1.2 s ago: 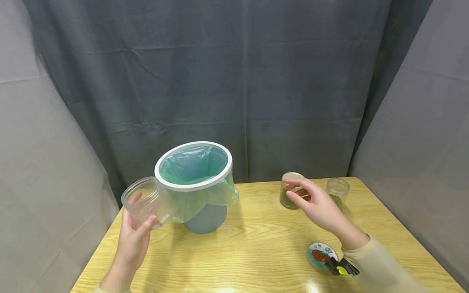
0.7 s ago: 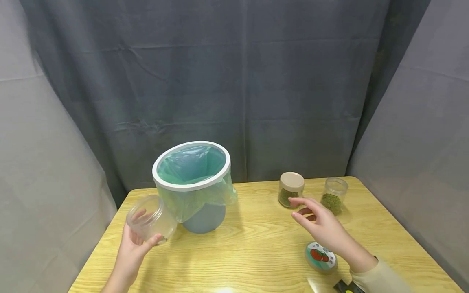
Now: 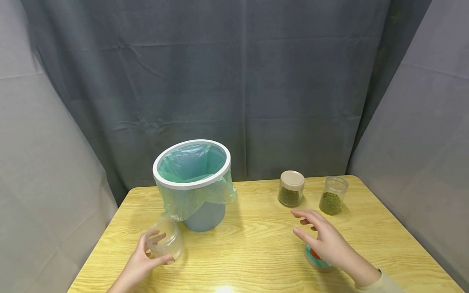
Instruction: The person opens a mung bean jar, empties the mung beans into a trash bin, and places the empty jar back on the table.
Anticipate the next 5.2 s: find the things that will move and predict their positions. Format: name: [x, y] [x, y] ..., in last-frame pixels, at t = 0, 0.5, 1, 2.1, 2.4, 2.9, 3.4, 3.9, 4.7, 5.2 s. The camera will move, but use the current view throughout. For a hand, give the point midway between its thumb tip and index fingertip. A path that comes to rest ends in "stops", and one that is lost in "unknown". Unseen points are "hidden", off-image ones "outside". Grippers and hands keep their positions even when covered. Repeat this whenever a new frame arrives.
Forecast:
left hand: [173, 239] [174, 247] [174, 247] [162, 229] [166, 227] [202, 221] [233, 209] [243, 207] [248, 214] [250, 217]
right hand: [296, 218] [299, 220] [300, 220] [306, 218] [308, 216] [307, 205] [302, 188] [294, 180] [291, 179] [292, 176]

